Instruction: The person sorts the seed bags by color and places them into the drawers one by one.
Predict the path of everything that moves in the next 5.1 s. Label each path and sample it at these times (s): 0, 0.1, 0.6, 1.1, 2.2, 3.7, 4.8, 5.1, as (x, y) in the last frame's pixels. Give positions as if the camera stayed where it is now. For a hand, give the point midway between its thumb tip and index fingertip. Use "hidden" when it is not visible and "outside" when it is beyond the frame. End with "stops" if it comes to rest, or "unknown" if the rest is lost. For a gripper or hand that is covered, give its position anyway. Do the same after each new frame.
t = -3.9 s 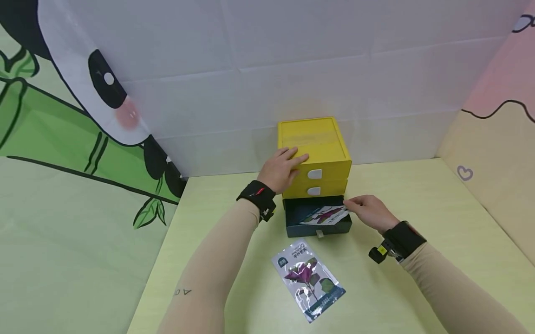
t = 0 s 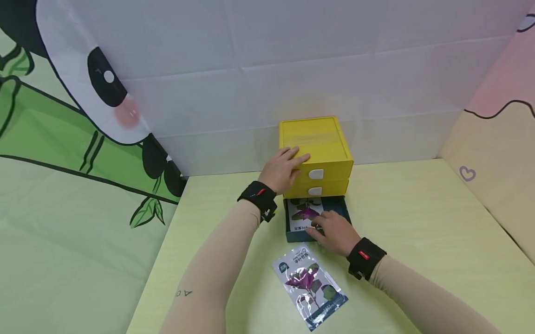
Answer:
seed bag with purple plant picture: (310, 286) (310, 286) (310, 286) (308, 285) (304, 284) (317, 248) (332, 226) (330, 224)
right hand: (301, 229) (302, 230) (308, 267) (312, 280) (307, 275) (328, 234) (332, 231) (331, 229)

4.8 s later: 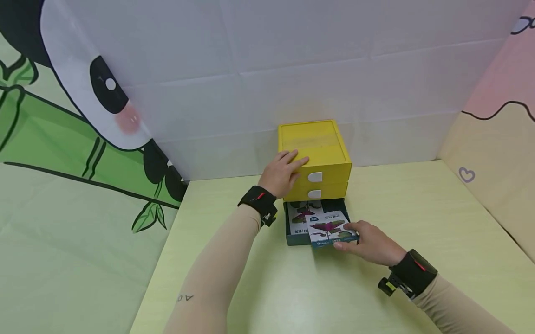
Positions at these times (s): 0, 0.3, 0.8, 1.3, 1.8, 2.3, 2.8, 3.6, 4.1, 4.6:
seed bag with purple plant picture: (331, 228) (330, 226) (328, 222) (326, 217) (325, 216) (328, 210) stops
right hand: (331, 234) (331, 232) (329, 227) (326, 223) (325, 219) (327, 214) (328, 215) (320, 236) (315, 250) (315, 247)

